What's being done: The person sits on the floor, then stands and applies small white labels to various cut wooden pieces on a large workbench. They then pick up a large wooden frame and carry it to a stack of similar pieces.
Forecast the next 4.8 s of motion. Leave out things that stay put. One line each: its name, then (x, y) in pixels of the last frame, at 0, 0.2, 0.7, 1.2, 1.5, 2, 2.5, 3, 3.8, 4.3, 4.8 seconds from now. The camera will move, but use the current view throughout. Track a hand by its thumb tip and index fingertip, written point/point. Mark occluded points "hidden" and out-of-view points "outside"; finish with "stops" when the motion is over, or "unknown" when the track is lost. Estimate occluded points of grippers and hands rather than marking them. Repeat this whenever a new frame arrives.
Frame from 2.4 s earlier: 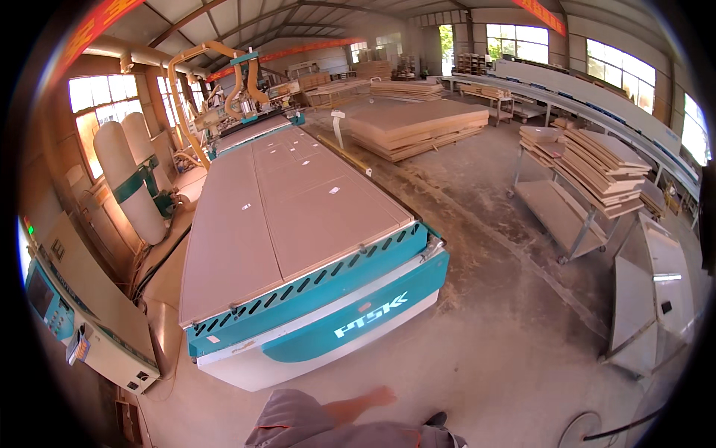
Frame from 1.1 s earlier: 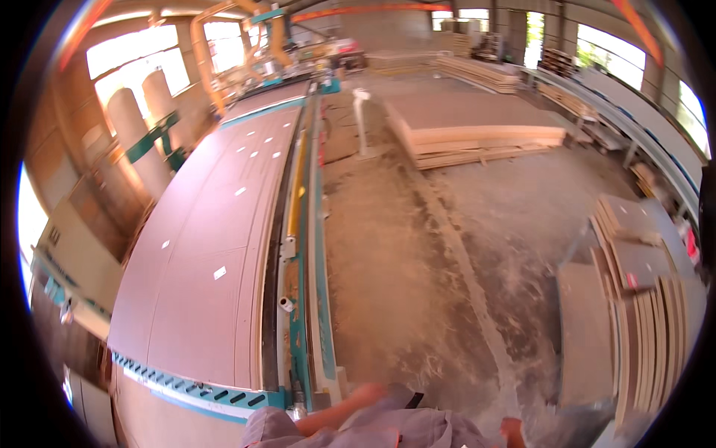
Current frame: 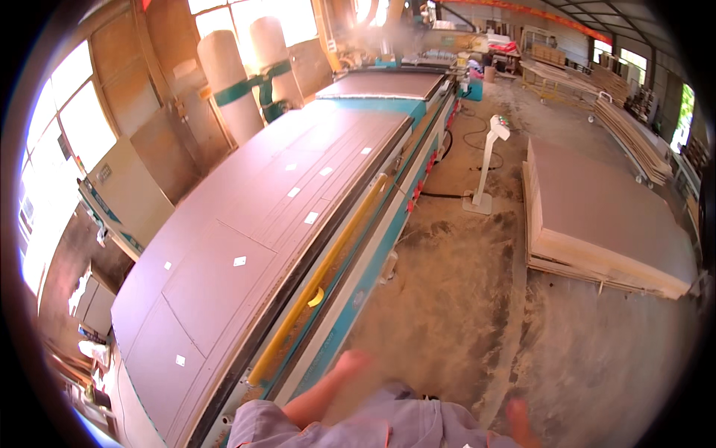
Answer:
comb-shaped wooden offcut frame: (324, 188) (324, 188) (324, 188) (324, 188) (334, 187) (347, 161) (354, 143) (358, 126) (358, 140) (376, 163) (396, 169)
narrow notched wooden strip: (358, 111) (358, 111) (358, 111) (358, 111) (358, 111) (334, 97) (331, 91) (340, 90) (356, 72) (365, 68) (399, 67)
left hand: (369, 358)/(368, 359) (367, 334)/(368, 337) (344, 210)/(349, 217) (323, 219)/(332, 222) (326, 219)/(333, 222) (326, 176)/(335, 177) (332, 129)/(336, 135) (321, 130)/(309, 137) (348, 129)/(352, 131) (374, 155)/(370, 159) (366, 170)/(360, 173)
right hand: (507, 402)/(506, 402) (515, 329)/(513, 330) (487, 293)/(486, 296) (479, 184)/(479, 184) (442, 145)/(441, 146) (398, 116)/(398, 115) (386, 118)/(388, 123) (384, 114)/(386, 119) (387, 96)/(384, 101) (398, 97)/(394, 102) (437, 107)/(432, 112)

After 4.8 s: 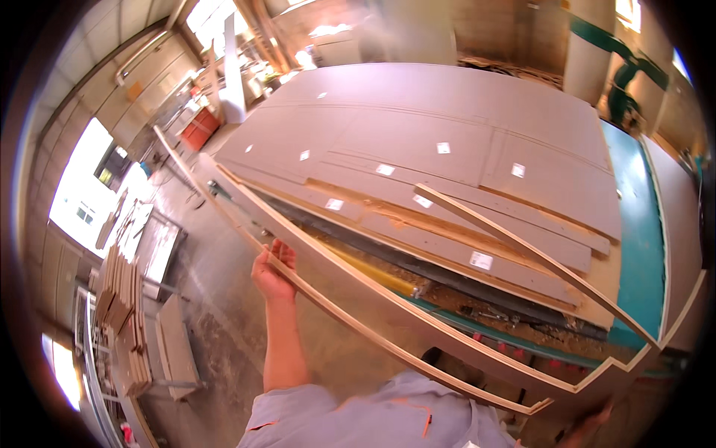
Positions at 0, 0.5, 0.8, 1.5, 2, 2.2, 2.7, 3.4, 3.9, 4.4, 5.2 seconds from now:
comb-shaped wooden offcut frame: (408, 319) (501, 391) (554, 440) hidden hidden hidden hidden hidden hidden hidden hidden
left hand: (262, 254)/(265, 248) (316, 245)/(332, 240) (384, 230)/(417, 211) unknown

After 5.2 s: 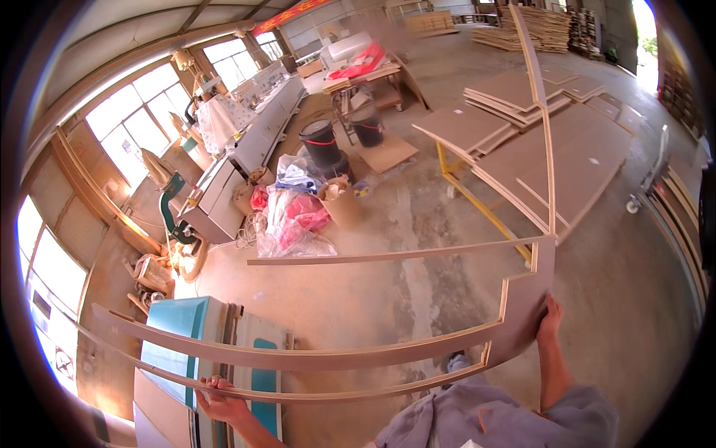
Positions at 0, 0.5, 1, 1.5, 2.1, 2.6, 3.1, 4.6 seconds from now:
comb-shaped wooden offcut frame: (347, 357) (304, 207) (302, 129) (320, 98) (375, 66) (400, 47) (420, 32) (444, 38)
narrow notched wooden strip: (541, 101) (402, 59) (388, 47) (407, 42) (427, 35) (454, 27) (496, 41) (499, 52)
left hand: (193, 390)/(200, 380) (221, 232)/(231, 230) (252, 137)/(258, 135) (278, 111)/(275, 113) (339, 64)/(345, 66) (374, 41)/(377, 42) (399, 30)/(402, 30) (430, 30)/(432, 32)
right hand: (549, 297)/(543, 300) (441, 189)/(438, 192) (405, 135)/(403, 138) (402, 93)/(399, 95) (437, 70)/(437, 73) (461, 57)/(458, 59) (494, 44)/(492, 45) (503, 50)/(501, 50)

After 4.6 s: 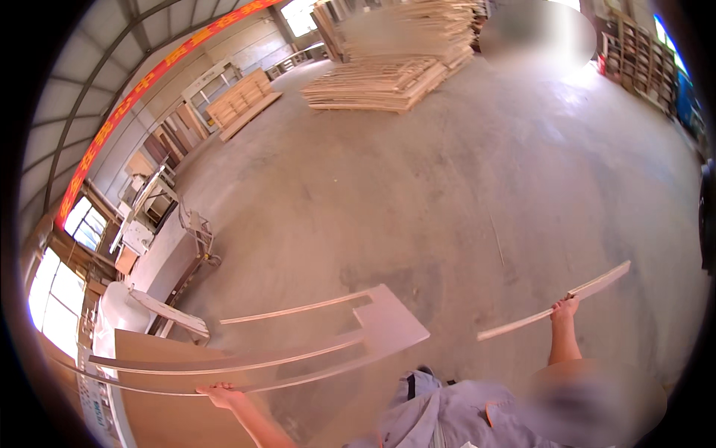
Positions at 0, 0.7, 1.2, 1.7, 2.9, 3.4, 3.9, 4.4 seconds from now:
comb-shaped wooden offcut frame: (280, 362) (293, 239) (312, 183) (304, 137) (306, 102) (303, 86) (297, 68) (323, 70)
narrow notched wooden strip: (557, 308) (490, 201) (411, 127) (395, 123) (353, 64) hidden hidden hidden
left hand: (196, 388)/(215, 390) (231, 252)/(235, 252) (261, 201)/(265, 199) (269, 154)/(273, 153) (279, 96)/(281, 96) (281, 79)/(283, 80) (291, 59)/(292, 60) (317, 59)/(316, 60)
right hand: (577, 294)/(569, 299) (495, 224)/(498, 229) (426, 134)/(430, 137) (406, 121)/(411, 124) (361, 66)/(363, 68) (340, 67)/(341, 66) (339, 76)/(342, 77) (331, 49)/(334, 47)

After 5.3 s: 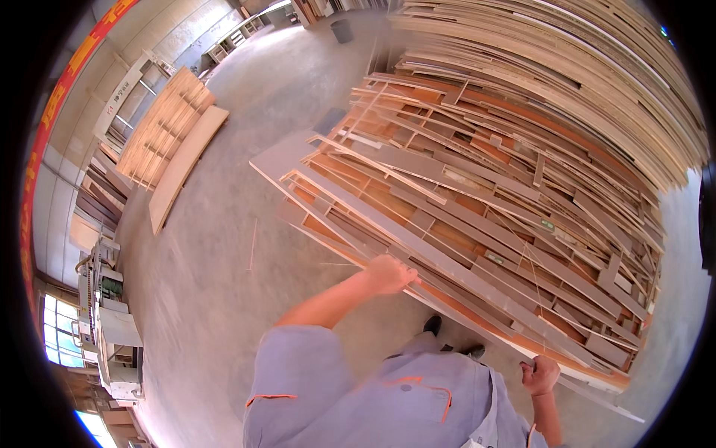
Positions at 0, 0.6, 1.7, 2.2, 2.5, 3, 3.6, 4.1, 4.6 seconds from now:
comb-shaped wooden offcut frame: (397, 233) (444, 286) (444, 286) (422, 301) (409, 289) (419, 296) (432, 248) (474, 157) (575, 201)
left hand: (411, 280)/(405, 276) (368, 336)/(365, 317) (353, 318)/(347, 312) (376, 343)/(368, 337) (376, 318)/(367, 316) (366, 278)/(367, 283) (387, 177)/(389, 182) (460, 149)/(457, 152) (361, 313)/(360, 311)
right hand: (523, 364)/(535, 371) (489, 364)/(504, 353) (482, 359)/(478, 362) (485, 354)/(482, 350) (497, 357)/(495, 356) (520, 342)/(519, 341) (574, 286)/(572, 283) (597, 221)/(592, 224) (459, 375)/(459, 374)

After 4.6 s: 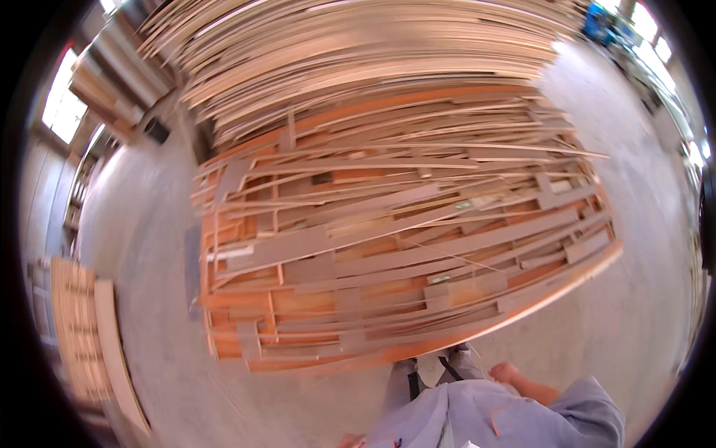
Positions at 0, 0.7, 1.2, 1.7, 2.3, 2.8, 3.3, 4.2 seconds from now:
comb-shaped wooden offcut frame: (369, 164) (369, 164) (369, 164) (369, 164) (369, 164) (369, 164) (369, 164) (531, 111)
left hand: (368, 403)/(365, 401) (400, 351)/(398, 353) (550, 340)/(544, 340) (611, 319)/(604, 318) (619, 297)/(613, 298) (636, 228)/(631, 231) (632, 290)/(631, 292) (629, 245)/(627, 246)
right hand: (490, 378)/(490, 376) (519, 392)/(516, 391) (548, 429)/(547, 428) (592, 402)/(592, 403) (654, 300)/(655, 300) (648, 228)/(645, 228) (615, 182)/(609, 176) (580, 115)/(580, 116)

